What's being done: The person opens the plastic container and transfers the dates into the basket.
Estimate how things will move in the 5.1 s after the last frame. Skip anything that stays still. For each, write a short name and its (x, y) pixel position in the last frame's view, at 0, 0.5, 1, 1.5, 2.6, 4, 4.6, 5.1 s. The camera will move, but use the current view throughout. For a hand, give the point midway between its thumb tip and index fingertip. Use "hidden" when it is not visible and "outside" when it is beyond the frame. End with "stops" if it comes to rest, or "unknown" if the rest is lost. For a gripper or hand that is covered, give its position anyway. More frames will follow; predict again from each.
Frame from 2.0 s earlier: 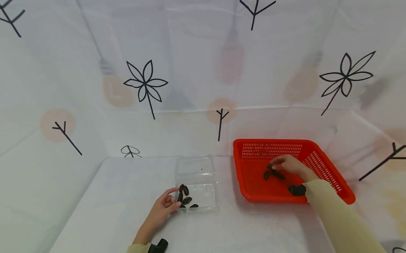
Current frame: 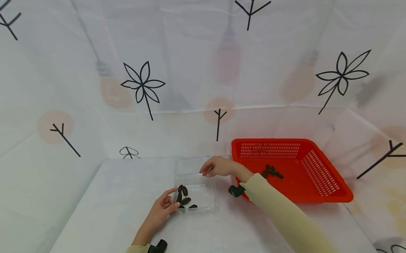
dark brown date: (193, 206) (193, 206) (193, 206) (191, 206) (193, 206) (245, 166) (265, 174) (265, 175)
right hand: (209, 175) (198, 190) (196, 205) (196, 208) (197, 207) (250, 166) (271, 172) (276, 174)

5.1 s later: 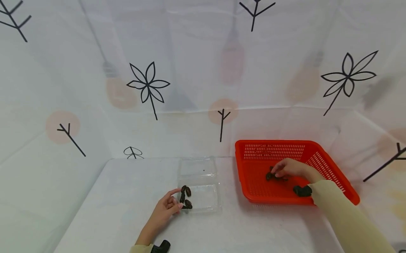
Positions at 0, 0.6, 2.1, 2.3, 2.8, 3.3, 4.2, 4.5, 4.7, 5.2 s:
dark brown date: (269, 176) (270, 187) stops
dark brown date: (188, 191) (188, 191) (188, 191) (188, 191) (188, 191) (195, 205) (199, 205) (200, 206) (200, 205) (199, 202)
right hand: (280, 176) (271, 165) (211, 179) (205, 183) (196, 190) (198, 203) (203, 206) stops

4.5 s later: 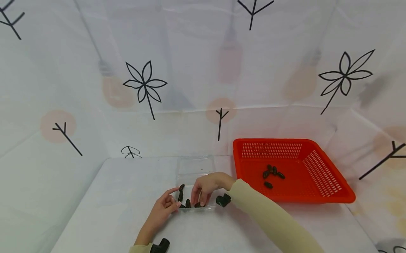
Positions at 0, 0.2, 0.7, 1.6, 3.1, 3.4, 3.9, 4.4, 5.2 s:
dark brown date: (199, 205) (198, 205) (197, 202) (203, 180) (249, 161) (258, 164) (263, 166) (257, 171) (257, 171)
right hand: (202, 206) (203, 206) (202, 203) (207, 180) (255, 162) (264, 165) (269, 167) (269, 163) (257, 160)

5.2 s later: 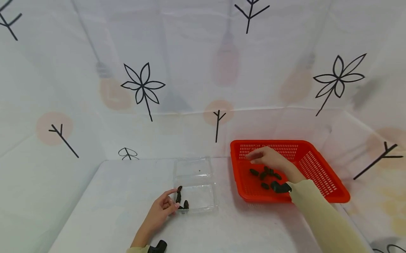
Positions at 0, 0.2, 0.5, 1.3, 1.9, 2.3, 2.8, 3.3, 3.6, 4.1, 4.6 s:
dark brown date: (186, 204) (186, 204) (186, 204) (186, 204) (186, 204) (186, 204) (190, 206) (191, 205) (191, 201) (196, 188) (214, 173)
right hand: (254, 161) (248, 162) (238, 165) (208, 178) (195, 194) (194, 201) (195, 206) (196, 204) (197, 200) (202, 187) (221, 173)

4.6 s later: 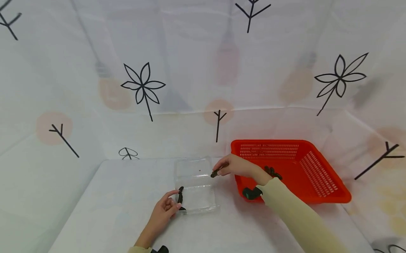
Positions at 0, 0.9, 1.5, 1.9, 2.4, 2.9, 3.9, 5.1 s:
dark brown date: (214, 174) (269, 166) (277, 170) stops
right hand: (221, 173) (277, 166) (286, 171) (290, 173) (289, 170) (277, 163) (231, 174) (190, 194)

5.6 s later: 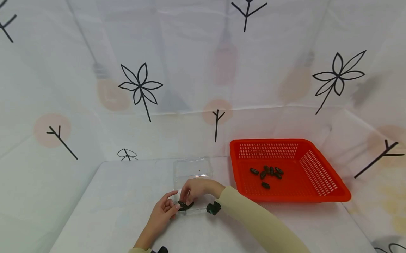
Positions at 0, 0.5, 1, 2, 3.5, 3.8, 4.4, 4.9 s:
dark brown date: (189, 205) (187, 207) (191, 202) (222, 171) (268, 175) (270, 178) (271, 183) (271, 183)
right hand: (190, 204) (194, 209) (195, 201) (227, 169) (274, 174) (275, 176) (270, 169) (258, 166)

